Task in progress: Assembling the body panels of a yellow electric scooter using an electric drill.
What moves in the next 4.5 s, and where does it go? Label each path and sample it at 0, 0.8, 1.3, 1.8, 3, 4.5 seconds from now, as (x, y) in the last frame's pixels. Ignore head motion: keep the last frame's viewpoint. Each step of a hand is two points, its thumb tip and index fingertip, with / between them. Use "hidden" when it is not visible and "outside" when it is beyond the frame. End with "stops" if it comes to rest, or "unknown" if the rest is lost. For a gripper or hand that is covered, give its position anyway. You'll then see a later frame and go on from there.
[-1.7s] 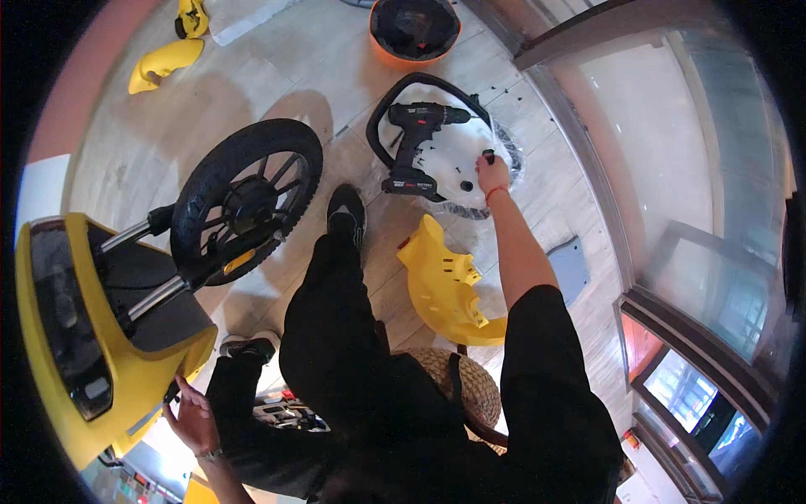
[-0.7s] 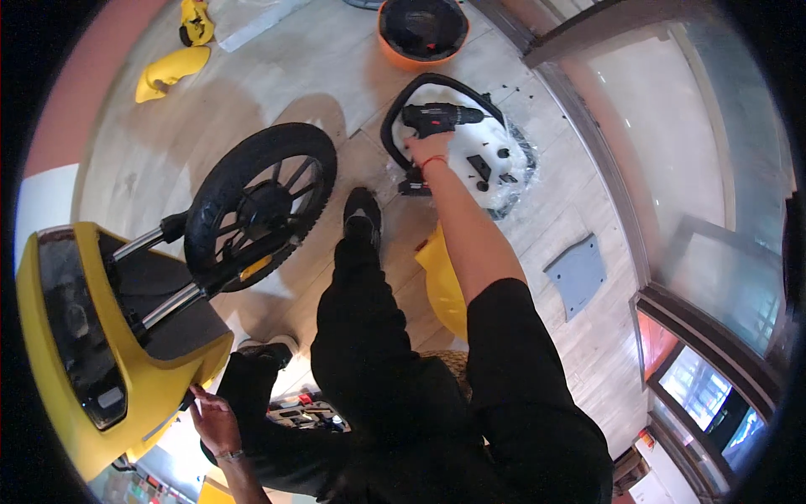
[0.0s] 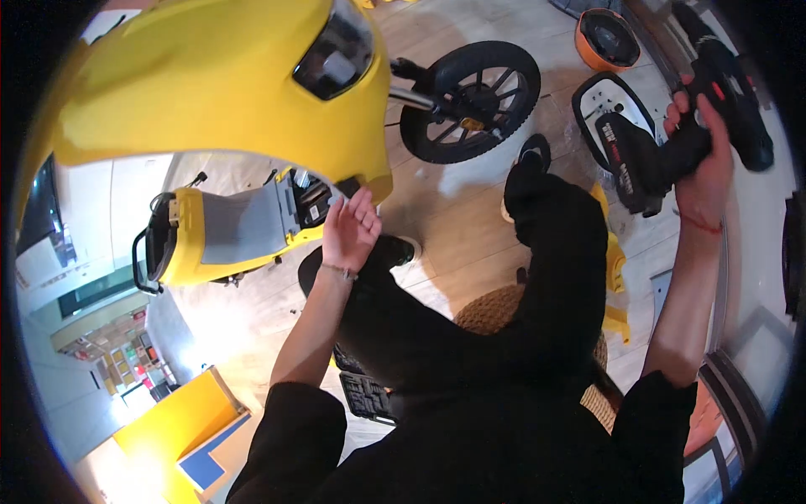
black cordless drill: (713, 111) (437, 249) (407, 253) (416, 250) (413, 252) (405, 255)
right hand: (700, 99)/(684, 81) (413, 275)/(414, 258) (397, 278)/(400, 267) (400, 272)/(402, 265) (397, 272)/(399, 252) (393, 278)/(395, 261)

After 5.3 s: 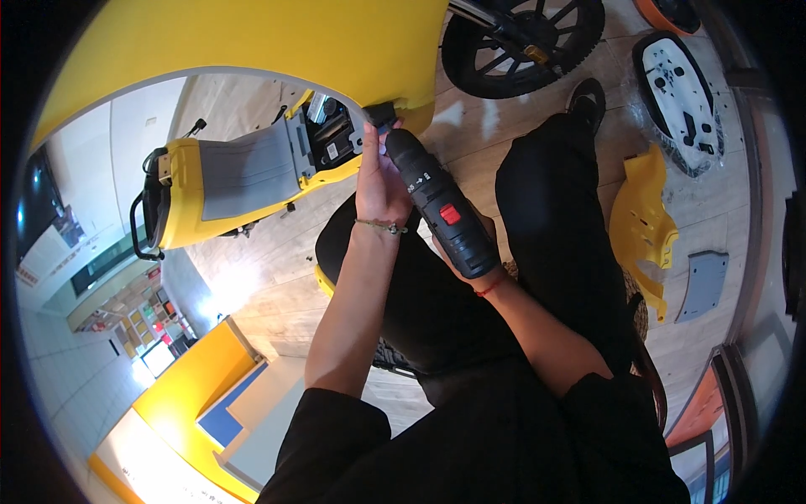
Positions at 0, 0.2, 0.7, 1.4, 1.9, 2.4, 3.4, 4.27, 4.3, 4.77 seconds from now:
black cordless drill: (446, 208) (446, 207) (445, 209) (440, 209) (435, 209) (435, 208) (434, 208) (478, 175) (478, 175) (494, 174)
left hand: (364, 127)/(400, 126) (366, 125)/(401, 123) (361, 125)/(399, 119) (373, 105)/(397, 124) (364, 107)/(380, 140) (380, 123)/(355, 136) (369, 131)/(354, 150) (356, 237)/(350, 231) (359, 235)/(354, 229) (403, 154)/(416, 149)
right hand: (434, 230)/(439, 212) (434, 226)/(437, 210) (445, 220)/(448, 196) (446, 214)/(447, 185) (441, 222)/(447, 192) (440, 222)/(448, 188) (445, 219)/(452, 183) (462, 192)/(467, 186) (461, 192)/(467, 187) (469, 203)/(474, 191)

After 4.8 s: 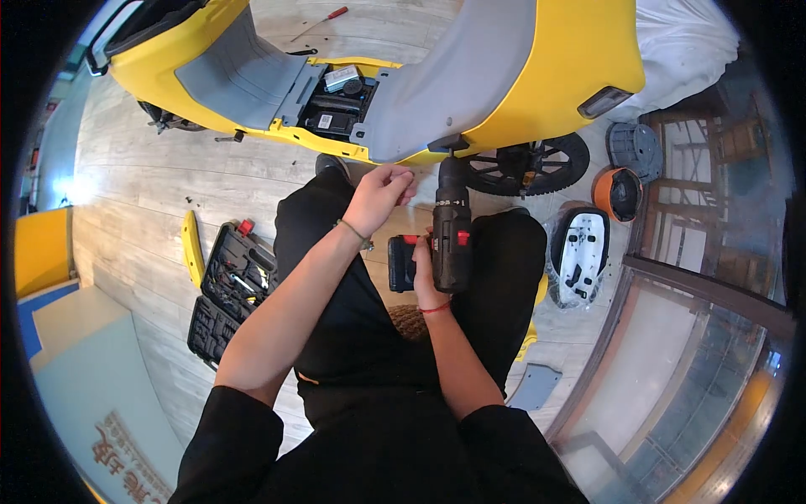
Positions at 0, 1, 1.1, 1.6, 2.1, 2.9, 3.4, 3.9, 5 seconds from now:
black cordless drill: (450, 232) (437, 235) (435, 235) (442, 256) (451, 258) (432, 234) (428, 235) (429, 236) (407, 233)
left hand: (407, 173)/(414, 176) (421, 140)/(436, 155) (417, 141)/(432, 155) (415, 137)/(432, 153) (411, 133)/(424, 148) (417, 137)/(433, 156) (416, 139)/(436, 153) (421, 139)/(435, 155) (439, 144)/(435, 125)
right hand: (418, 241)/(422, 235) (407, 250)/(414, 241) (410, 249)/(415, 242) (421, 270)/(424, 265) (428, 273)/(432, 267) (410, 250)/(414, 244) (408, 248)/(415, 241) (422, 249)/(422, 237) (419, 235)/(408, 227)

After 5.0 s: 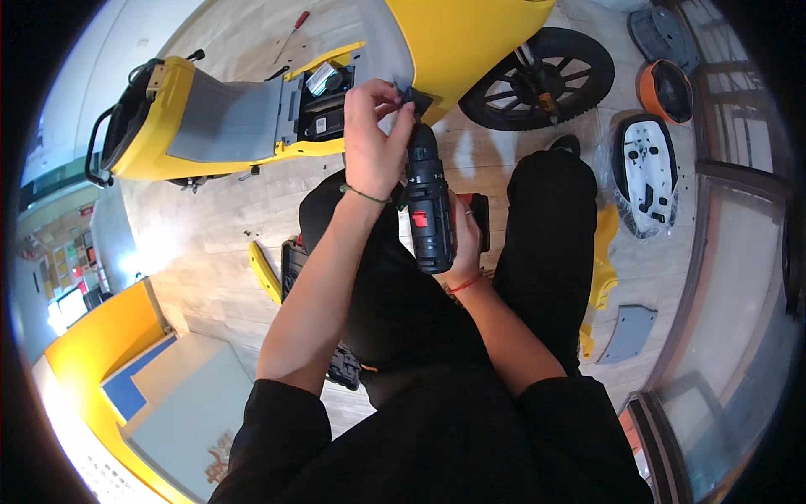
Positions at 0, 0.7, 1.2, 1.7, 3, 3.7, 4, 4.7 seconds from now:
black cordless drill: (431, 205) (417, 213) (410, 226) (422, 227) (417, 222) (422, 217) stops
small black plastic bracket: (417, 101) (416, 108) (404, 118) (404, 128) (405, 106) stops
left hand: (410, 108)/(394, 92) (405, 97)/(387, 100) (391, 139)/(385, 120) (389, 146)/(384, 125) (387, 109)/(375, 101) stops
right hand: (441, 204)/(431, 198) (420, 221)/(437, 188) (409, 229)/(419, 201) (418, 224)/(430, 203) (421, 226)/(427, 204) (418, 228)/(428, 198) (415, 230)/(423, 201) (426, 225)/(446, 189)

